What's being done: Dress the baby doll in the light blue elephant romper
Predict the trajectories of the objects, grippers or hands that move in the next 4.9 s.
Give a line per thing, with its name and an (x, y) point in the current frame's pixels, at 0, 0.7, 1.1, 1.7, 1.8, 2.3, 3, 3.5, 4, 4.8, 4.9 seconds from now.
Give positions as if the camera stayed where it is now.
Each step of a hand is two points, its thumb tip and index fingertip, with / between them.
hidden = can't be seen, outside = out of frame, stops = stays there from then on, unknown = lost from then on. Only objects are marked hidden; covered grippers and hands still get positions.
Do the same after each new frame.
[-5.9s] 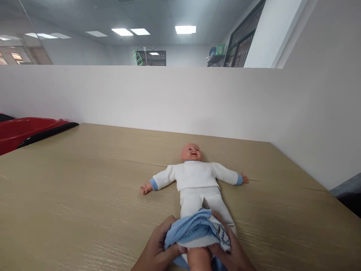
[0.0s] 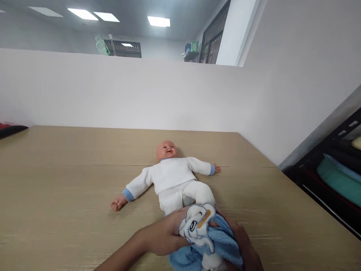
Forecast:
light blue elephant romper: (206, 239) (201, 227) (199, 226) (201, 232) (202, 225) (197, 217) (196, 218) (190, 207) (186, 207) (184, 213) (183, 212)
left hand: (206, 257)/(215, 231) (199, 233)/(201, 201) (195, 229)/(198, 210) (194, 229)/(190, 225) (193, 226)/(193, 219) (199, 222)/(196, 194) (198, 214)/(198, 192) (177, 190)/(178, 186) (179, 182)/(174, 187) (165, 204)/(163, 196) (163, 206)/(161, 199)
right hand: (223, 244)/(219, 215) (214, 230)/(215, 212) (217, 229)/(212, 214) (219, 235)/(213, 224) (216, 226)/(214, 217) (209, 208)/(199, 191) (210, 198)/(206, 199) (197, 177)/(195, 180) (198, 182)/(191, 181) (196, 185)/(193, 183) (195, 188)/(192, 184)

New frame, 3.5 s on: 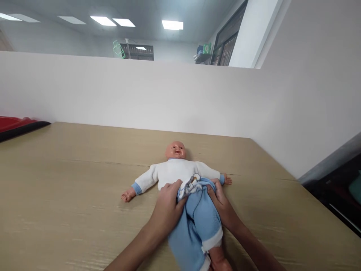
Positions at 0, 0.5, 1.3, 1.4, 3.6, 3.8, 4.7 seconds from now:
baby doll in white outfit: (184, 184) (184, 187) (183, 191) (183, 191) (182, 193) (181, 190) (178, 188)
light blue elephant romper: (196, 215) (193, 215) (190, 221) (189, 220) (188, 214) (186, 209) (181, 203)
left hand: (184, 195)/(185, 191) (186, 187)/(181, 192) (172, 209)/(170, 200) (169, 212)/(167, 203) (159, 206)/(164, 200) (156, 201)/(157, 194) (156, 183)/(160, 179)
right hand: (206, 184)/(203, 186) (206, 190)/(199, 187) (204, 192)/(200, 189) (203, 195)/(199, 190) (208, 197)/(204, 192) (205, 194)/(200, 187) (201, 182)/(196, 178)

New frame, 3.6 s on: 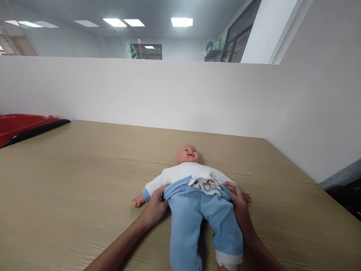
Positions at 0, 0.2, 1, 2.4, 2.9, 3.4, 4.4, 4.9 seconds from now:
baby doll in white outfit: (195, 190) (194, 188) (191, 185) (188, 178) (185, 186) (188, 190) (188, 192) (189, 196)
light blue elephant romper: (201, 212) (199, 206) (194, 200) (189, 190) (184, 200) (188, 205) (189, 208) (190, 211)
left hand: (173, 201)/(178, 196) (170, 197)/(171, 190) (171, 179)/(174, 175) (162, 178)/(165, 178) (159, 160)/(159, 163) (172, 161)/(171, 164) (176, 165)/(177, 168) (176, 171)/(178, 172)
right hand: (221, 195)/(217, 191) (218, 193)/(213, 185) (214, 181)/(208, 177) (168, 161)/(158, 162) (167, 164)/(160, 164) (178, 163)/(177, 164) (176, 166)/(176, 168) (198, 184)/(197, 176)

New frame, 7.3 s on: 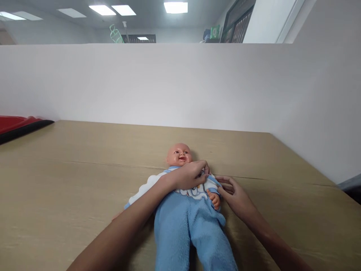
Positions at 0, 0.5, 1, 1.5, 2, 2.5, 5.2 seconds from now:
baby doll in white outfit: (185, 199) (183, 194) (190, 201) (188, 203) (192, 206) (191, 209) hidden
light blue elephant romper: (190, 221) (187, 210) (193, 218) (192, 219) (197, 223) (193, 225) hidden
left hand: (206, 177)/(208, 176) (212, 180)/(212, 178) (212, 179)/(216, 178) (204, 180)/(209, 183) (213, 186)/(215, 180) (164, 211)/(167, 211) unknown
right hand: (214, 184)/(217, 180) (214, 181)/(215, 188) (210, 175)/(207, 181) (231, 213)/(217, 185) (233, 196)/(215, 182) (212, 213)/(213, 213) unknown

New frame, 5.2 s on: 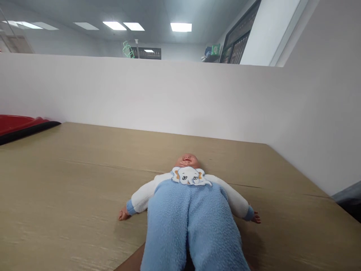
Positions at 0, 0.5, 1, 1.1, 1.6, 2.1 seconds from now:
baby doll in white outfit: hidden hidden (188, 202) (187, 202) (187, 200) (199, 204)
light blue elephant romper: hidden hidden (186, 219) (186, 219) (185, 214) (197, 224)

